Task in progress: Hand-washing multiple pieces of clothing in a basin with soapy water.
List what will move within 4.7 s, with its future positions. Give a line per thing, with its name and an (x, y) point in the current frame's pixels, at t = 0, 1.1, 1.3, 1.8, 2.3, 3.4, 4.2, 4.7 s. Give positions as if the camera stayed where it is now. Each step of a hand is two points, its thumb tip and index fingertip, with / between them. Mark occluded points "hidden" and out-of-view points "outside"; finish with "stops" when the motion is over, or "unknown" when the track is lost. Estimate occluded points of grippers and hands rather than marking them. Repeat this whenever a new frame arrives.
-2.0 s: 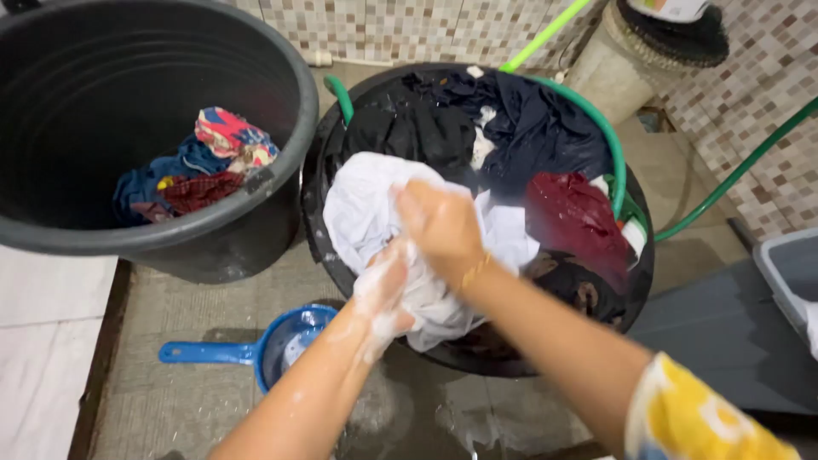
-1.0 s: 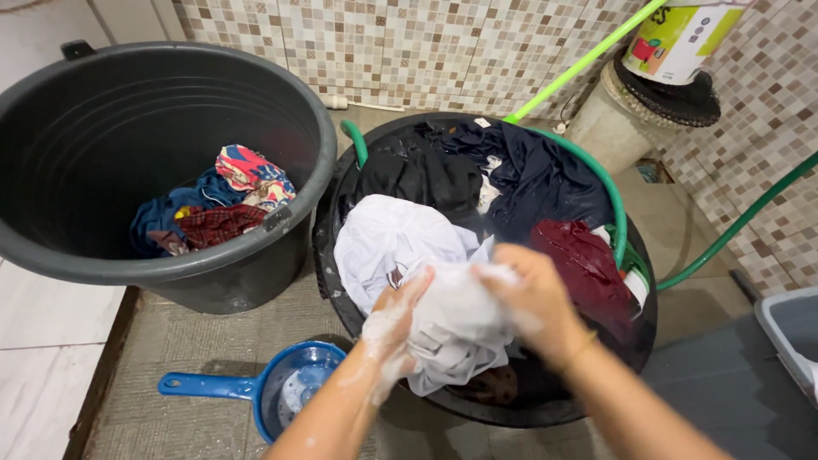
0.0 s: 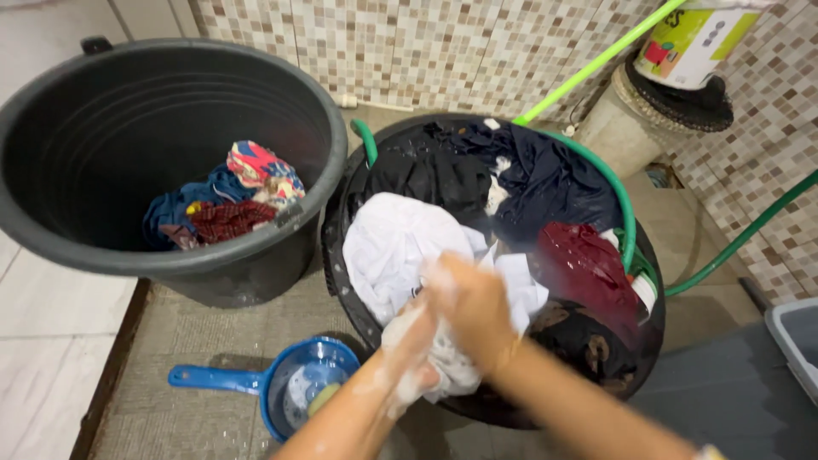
white shirt with crest: (422, 275) (442, 288) (451, 281) (438, 273) (435, 272) (447, 285) (442, 282) (456, 286)
left hand: (437, 284)/(464, 290) (438, 297)/(417, 258) (448, 282)/(423, 261) (403, 268)/(409, 234) (413, 276)/(414, 253) (435, 266)/(439, 254) (424, 258)/(432, 259) (442, 275)/(427, 260)
right hand: (430, 279)/(432, 289) (516, 298)/(516, 272) (569, 231)/(572, 213) (423, 318)/(422, 271) (445, 310)/(439, 281) (516, 259)/(511, 217) (495, 275)/(511, 284) (529, 225)/(525, 218)

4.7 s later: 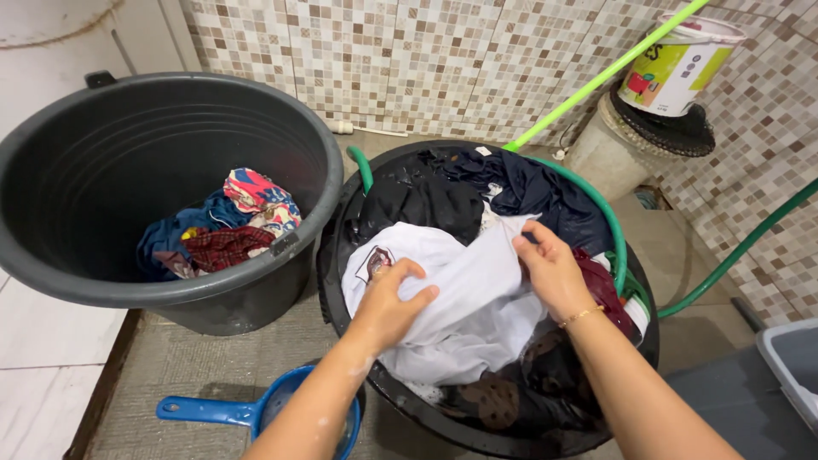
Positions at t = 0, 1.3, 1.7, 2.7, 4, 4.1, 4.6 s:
white shirt with crest: (447, 300) (421, 299) (425, 296) (417, 298) (444, 304) (435, 304) (445, 291)
left hand: (433, 290)/(419, 275) (435, 285)/(458, 291) (434, 274)/(456, 288) (433, 294)/(445, 309) (410, 258)/(428, 241) (414, 259)/(439, 257) (417, 291)/(444, 294)
right hand: (516, 241)/(512, 234) (425, 249)/(439, 272) (444, 259)/(453, 276) (417, 279)/(422, 280) (485, 266)/(473, 248) (459, 276)/(454, 264) (395, 325)/(406, 327)

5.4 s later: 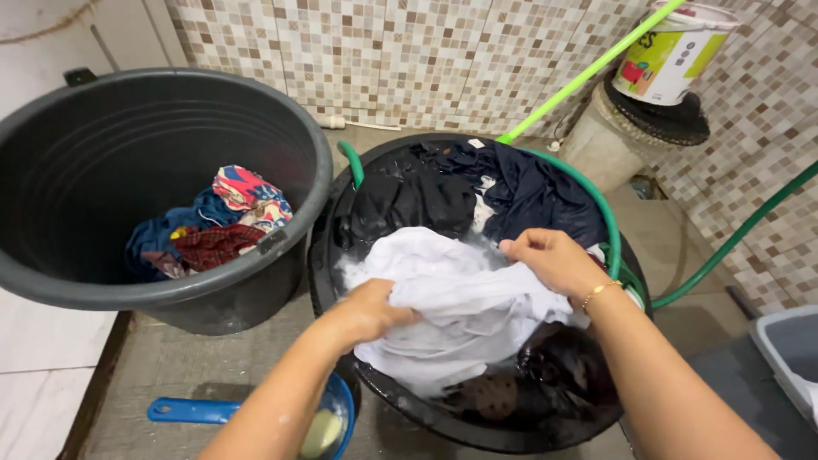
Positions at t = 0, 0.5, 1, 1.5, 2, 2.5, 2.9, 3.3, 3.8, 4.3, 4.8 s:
white shirt with crest: (447, 304) (438, 291) (435, 286) (446, 300) (448, 294) (446, 297) (451, 286) (451, 291) (451, 294) (465, 292) (459, 304)
left hand: (420, 327)/(421, 300) (409, 256)/(448, 278) (441, 300)/(465, 303) (398, 292)/(404, 267) (412, 336)/(420, 282) (421, 330)/(416, 286) (409, 228)/(413, 216) (406, 306)/(396, 298) (398, 259)/(393, 259) (446, 251)/(417, 246) (428, 250)/(427, 261)
right hand: (506, 246)/(520, 263) (416, 311)/(409, 305) (428, 305)/(425, 295) (512, 292)/(516, 263) (462, 345)/(465, 275) (470, 332)/(466, 288) (556, 206)/(548, 195) (536, 299)/(516, 288) (518, 280)/(522, 277) (554, 201)/(558, 203) (504, 263)/(508, 274)

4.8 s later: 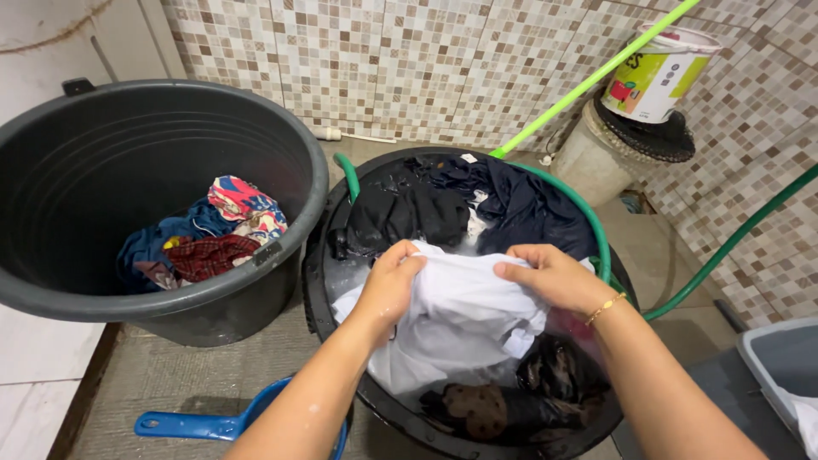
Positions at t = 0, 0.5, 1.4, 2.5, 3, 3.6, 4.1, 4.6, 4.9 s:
white shirt with crest: (454, 313) (428, 295) (441, 311) (458, 299) (459, 310) (453, 310) (451, 305) (438, 302) (429, 300)
left hand: (424, 260)/(423, 270) (429, 282)/(458, 287) (426, 283)/(452, 298) (436, 314)/(447, 256) (442, 314)/(423, 296) (427, 289)/(437, 300) (406, 264)/(424, 252) (398, 264)/(414, 266) (392, 313)/(408, 295)
right hand: (498, 273)/(502, 284) (409, 294)/(411, 293) (483, 256)/(507, 284) (490, 263)/(473, 225) (512, 267)/(495, 269) (501, 251)/(483, 246) (491, 249)/(469, 249) (453, 249)/(434, 259) (443, 248)/(431, 245)

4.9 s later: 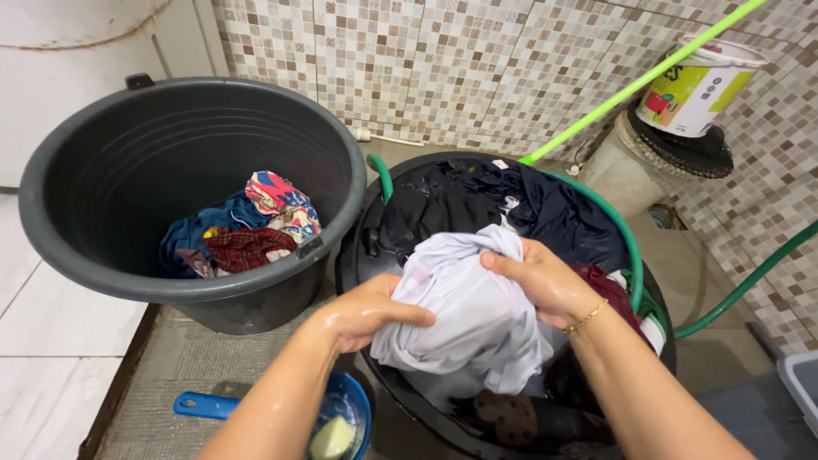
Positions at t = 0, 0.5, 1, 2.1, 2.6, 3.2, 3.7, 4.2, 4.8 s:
white shirt with crest: (463, 307) (451, 308) (425, 312) (441, 321) (427, 322) (452, 324) (445, 316) (422, 328) (433, 311)
yellow soap bar: (332, 438) (332, 438) (332, 438) (295, 424) (449, 303) (411, 324) (399, 328) (455, 296) (309, 389)
blue plastic water dipper: (332, 414) (332, 414) (332, 414) (307, 400) (305, 410) stops
left hand: (433, 317)/(447, 301) (412, 286)/(427, 272) (371, 290)/(369, 293) (292, 403)/(291, 378) (372, 324)/(377, 311) (393, 318)/(405, 315) (356, 318)/(383, 313) (371, 299)/(387, 288) (349, 285)/(361, 269)
right hand: (484, 256)/(471, 253) (473, 256)/(466, 250) (469, 263)/(475, 251) (305, 442)/(299, 442) (438, 313)/(432, 301) (393, 316)/(395, 302) (377, 338)/(377, 313) (447, 283)/(449, 266) (289, 377)/(298, 379)

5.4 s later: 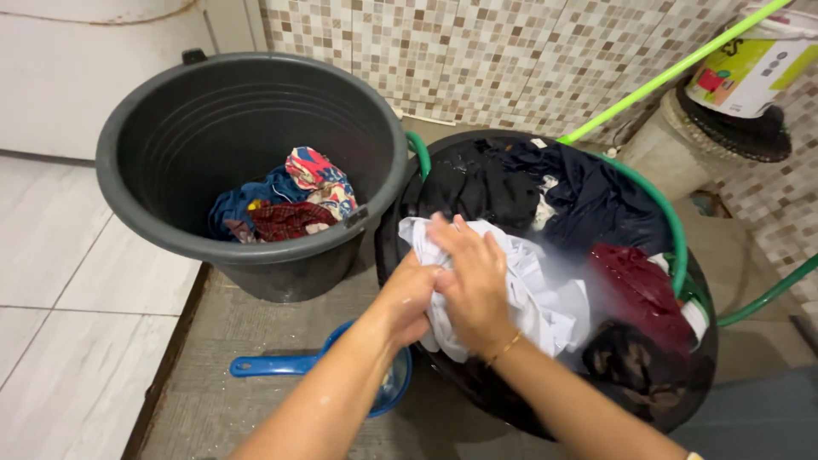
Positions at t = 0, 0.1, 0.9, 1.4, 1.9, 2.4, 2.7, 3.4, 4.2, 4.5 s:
white shirt with crest: (492, 287) (476, 292) (484, 299) (502, 291) (490, 299) (500, 295) (502, 294) (494, 308) (501, 295) (492, 301)
left hand: (449, 269)/(463, 232) (451, 277)/(472, 239) (459, 245)/(487, 260) (477, 265)/(519, 278) (496, 276)/(513, 282) (479, 289)/(496, 296) (470, 294)/(491, 298) (462, 258)/(479, 263) (478, 264)/(496, 269) (493, 276)/(527, 286)
right hand: (444, 269)/(434, 230) (486, 250)/(482, 216) (487, 274)/(498, 283) (451, 276)/(460, 284) (457, 268)/(468, 278) (457, 300)/(475, 308) (452, 306)/(477, 324) (550, 250)/(523, 272) (478, 299)/(489, 299) (457, 258)/(470, 272)

